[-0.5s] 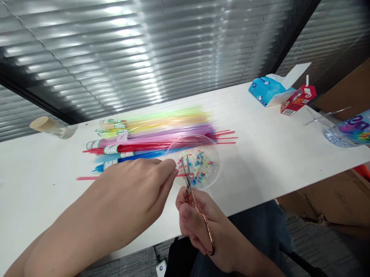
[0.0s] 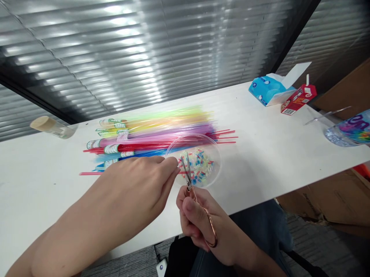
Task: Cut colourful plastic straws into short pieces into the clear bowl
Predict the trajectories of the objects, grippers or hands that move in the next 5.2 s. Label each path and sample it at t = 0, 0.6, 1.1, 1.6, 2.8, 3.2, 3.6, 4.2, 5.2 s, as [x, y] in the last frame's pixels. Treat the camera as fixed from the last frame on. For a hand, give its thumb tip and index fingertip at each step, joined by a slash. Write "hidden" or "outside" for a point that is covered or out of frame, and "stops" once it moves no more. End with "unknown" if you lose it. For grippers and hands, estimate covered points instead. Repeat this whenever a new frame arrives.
rose-gold scissors: [194, 197] [192, 193] [193, 193] [189, 197] [205, 192] [212, 193] [192, 202] [190, 196] [188, 200]
single red straw: [180, 172] [181, 174] [180, 173] [181, 175] [181, 195] [173, 164] [180, 175] [180, 171] [182, 177]
left hand: [170, 177]/[160, 188] [171, 176]/[163, 187] [170, 175]/[164, 186] [170, 181]/[168, 192] [176, 195]/[173, 205] [164, 170]/[158, 185] [170, 178]/[164, 190] [169, 177]/[165, 186] [165, 186]/[168, 192]
right hand: [180, 198]/[185, 216] [176, 196]/[183, 215] [180, 194]/[182, 213] [175, 203]/[182, 217] [183, 190]/[186, 205] [191, 192]/[192, 204] [173, 216]/[183, 222] [173, 200]/[180, 216] [173, 207]/[181, 226]

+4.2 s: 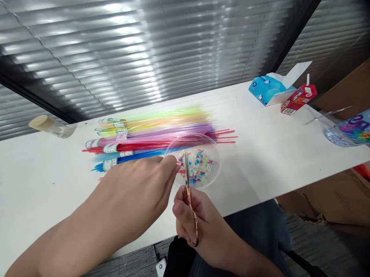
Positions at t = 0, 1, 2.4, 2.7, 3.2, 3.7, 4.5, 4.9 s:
rose-gold scissors: [189, 196] [187, 200] [206, 197] [214, 192] [189, 206] [192, 202] stops
single red straw: [179, 171] [181, 177] [180, 201] [185, 194] [179, 172] [185, 177] stops
left hand: [168, 177]/[163, 186] [163, 186]/[167, 192] unknown
right hand: [172, 200]/[178, 216] [171, 207]/[180, 227] [183, 195]/[181, 207] [190, 188]/[190, 201] [167, 228]/[179, 226] [177, 209]/[177, 225] [175, 209]/[176, 223] [176, 207]/[180, 227]

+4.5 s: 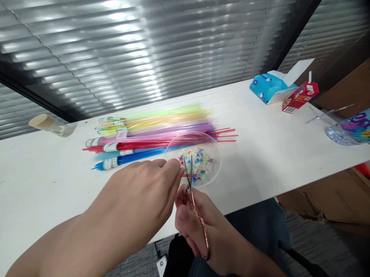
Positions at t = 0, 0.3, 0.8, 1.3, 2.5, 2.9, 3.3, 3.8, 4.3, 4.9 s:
rose-gold scissors: [191, 200] [191, 200] [190, 198] [188, 195] [194, 200] [192, 198] [190, 195] [204, 186] [215, 185] [194, 200]
single red straw: [184, 175] [184, 175] [185, 175] [184, 173] [174, 162] [182, 174] [182, 172] [184, 184] [187, 187] [181, 166]
left hand: [173, 178]/[167, 191] [176, 176]/[169, 189] [173, 178]/[168, 190] [173, 174]/[167, 188] [165, 165]/[158, 184] [174, 176]/[164, 194] [171, 177]/[163, 192] [177, 183]/[167, 200] unknown
right hand: [175, 208]/[176, 222] [175, 206]/[180, 225] [173, 207]/[180, 222] [166, 205]/[179, 215] [173, 212]/[181, 218] [174, 203]/[180, 216] [172, 201]/[181, 215] [186, 182]/[185, 199] [192, 179]/[194, 195] [169, 217]/[184, 222]

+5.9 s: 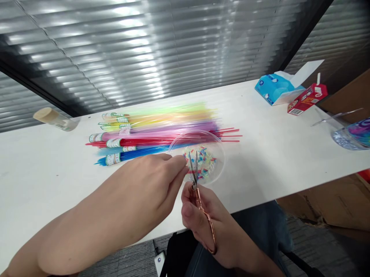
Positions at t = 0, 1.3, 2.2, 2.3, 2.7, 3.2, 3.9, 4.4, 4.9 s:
rose-gold scissors: [197, 197] [202, 196] [196, 193] [195, 192] [192, 199] [194, 198] [192, 193] [219, 189] [228, 185]
single red straw: [190, 172] [184, 159] [187, 168] [187, 167] [185, 164] [189, 173] [189, 173] [193, 190] [190, 166]
left hand: [181, 176]/[173, 191] [176, 166]/[172, 178] [177, 172]/[170, 186] [177, 170]/[170, 185] [177, 168]/[172, 182] [177, 178]/[173, 191] [177, 178]/[172, 192] unknown
right hand: [179, 206]/[189, 214] [184, 207]/[186, 214] [176, 203]/[189, 213] [175, 200]/[187, 212] [174, 210]/[184, 219] [177, 211]/[186, 216] [172, 205]/[182, 213] [196, 182]/[194, 196] [212, 187]/[202, 192]

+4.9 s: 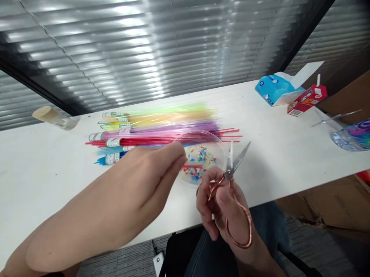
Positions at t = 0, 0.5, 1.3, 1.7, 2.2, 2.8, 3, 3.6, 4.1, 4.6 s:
rose-gold scissors: [228, 185] [200, 196] [201, 195] [201, 193] [198, 187] [226, 181] [227, 181] [200, 198] [202, 196] [200, 193]
single red straw: [191, 166] [194, 173] [195, 172] [196, 174] [193, 170] [197, 184] [198, 184] [199, 168] [200, 173] [198, 169]
left hand: [181, 169]/[175, 182] [188, 177]/[178, 195] [182, 177]/[181, 188] [179, 180]/[181, 186] [179, 174]/[178, 181] [184, 183]/[177, 197] [188, 182]/[176, 199] [192, 166]/[182, 185] [193, 173]/[184, 191] [193, 166]/[180, 185]
right hand: [212, 187]/[202, 192] [184, 211]/[180, 213] [188, 201]/[186, 212] [191, 197]/[190, 215] [181, 191]/[185, 206] [201, 178]/[202, 190] [203, 178]/[204, 187] [183, 222]/[180, 215] [186, 217]/[189, 216] [181, 206]/[191, 213]

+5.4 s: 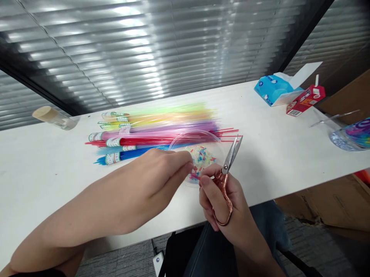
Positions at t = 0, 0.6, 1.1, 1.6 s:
rose-gold scissors: [224, 179] [228, 176] [227, 179] [207, 197]
single red straw: [195, 177] [196, 166] [195, 152] [201, 157]
clear plastic bowl: [197, 158] [197, 158] [191, 168] [191, 172]
left hand: [191, 174]/[191, 182] [191, 165]/[187, 176] [188, 154]/[183, 161] [192, 160]/[190, 168]
right hand: [200, 175]/[198, 181] [205, 173]/[206, 182] [202, 175]/[204, 181] [184, 213]/[191, 215]

